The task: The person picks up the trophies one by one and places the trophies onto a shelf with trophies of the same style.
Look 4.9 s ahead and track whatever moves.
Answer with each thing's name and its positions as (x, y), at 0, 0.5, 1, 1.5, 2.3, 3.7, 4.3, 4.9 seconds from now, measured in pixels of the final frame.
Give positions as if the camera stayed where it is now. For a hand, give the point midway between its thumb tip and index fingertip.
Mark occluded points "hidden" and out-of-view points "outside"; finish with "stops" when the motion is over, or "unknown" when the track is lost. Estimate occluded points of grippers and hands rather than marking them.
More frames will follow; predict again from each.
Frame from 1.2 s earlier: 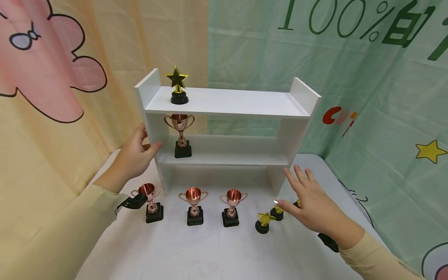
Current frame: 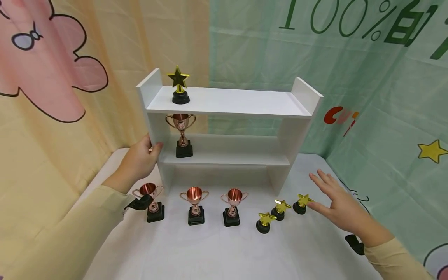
gold star trophy with black base: (302, 204) (302, 204) (302, 204) (302, 204) (301, 203) (293, 186) (275, 178) (257, 163)
right hand: (308, 190) (318, 196) (309, 201) (305, 200) (305, 200) (299, 181) (282, 172) (265, 155)

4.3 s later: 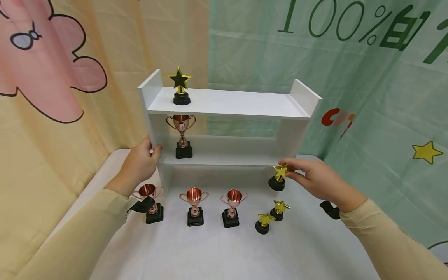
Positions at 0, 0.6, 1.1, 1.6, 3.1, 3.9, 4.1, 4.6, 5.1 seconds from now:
gold star trophy with black base: (279, 177) (262, 162) (249, 141) (240, 121) (216, 91) (210, 92) (210, 92) stops
right hand: (281, 173) (265, 156) (251, 133) (240, 111) (215, 79) (208, 81) (206, 82) stops

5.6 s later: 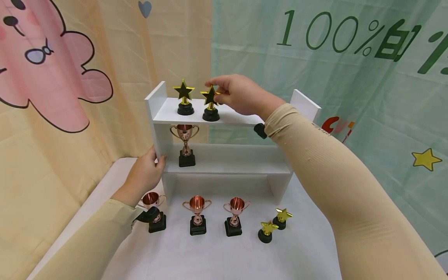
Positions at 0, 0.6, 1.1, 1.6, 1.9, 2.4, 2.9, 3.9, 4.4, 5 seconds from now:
right hand: (208, 93) (207, 89) (221, 83) (254, 128) (268, 163) (279, 197) (285, 210) (283, 214) stops

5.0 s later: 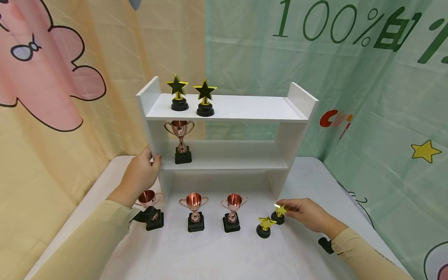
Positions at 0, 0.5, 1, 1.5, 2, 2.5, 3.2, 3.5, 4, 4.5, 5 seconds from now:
gold star trophy with black base: (279, 214) (279, 214) (280, 213) (281, 212) (281, 207) (281, 201) (276, 185) (273, 176) (270, 161) (264, 135) (255, 110)
right hand: (280, 211) (281, 211) (281, 210) (282, 207) (283, 202) (284, 195) (280, 179) (276, 169) (273, 153) (268, 126) (258, 101)

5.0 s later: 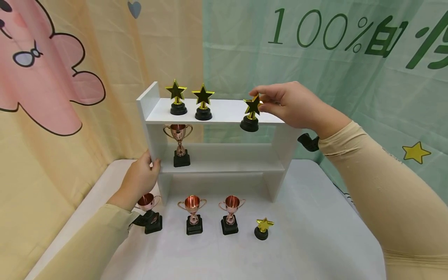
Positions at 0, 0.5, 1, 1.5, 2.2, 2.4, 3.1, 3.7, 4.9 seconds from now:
gold star trophy with black base: (251, 114) (242, 100) (232, 104) stops
right hand: (254, 104) (242, 91) (232, 94) (230, 94) (229, 93) (229, 93) (229, 89) (244, 85) (264, 190)

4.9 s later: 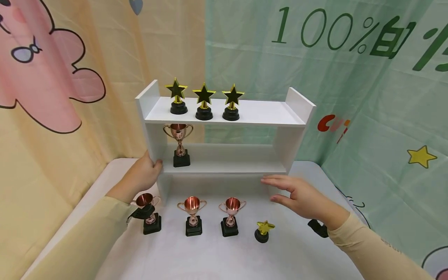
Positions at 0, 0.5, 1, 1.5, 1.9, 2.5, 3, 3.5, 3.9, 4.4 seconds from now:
gold star trophy with black base: (263, 231) (263, 231) (263, 231) (263, 231) (263, 231) (262, 230) (263, 230) (262, 230) (265, 225) (266, 218)
right hand: (265, 193) (266, 217) (265, 226) (265, 227) (265, 229) (264, 229) (262, 229) (263, 226) (265, 222) (267, 216)

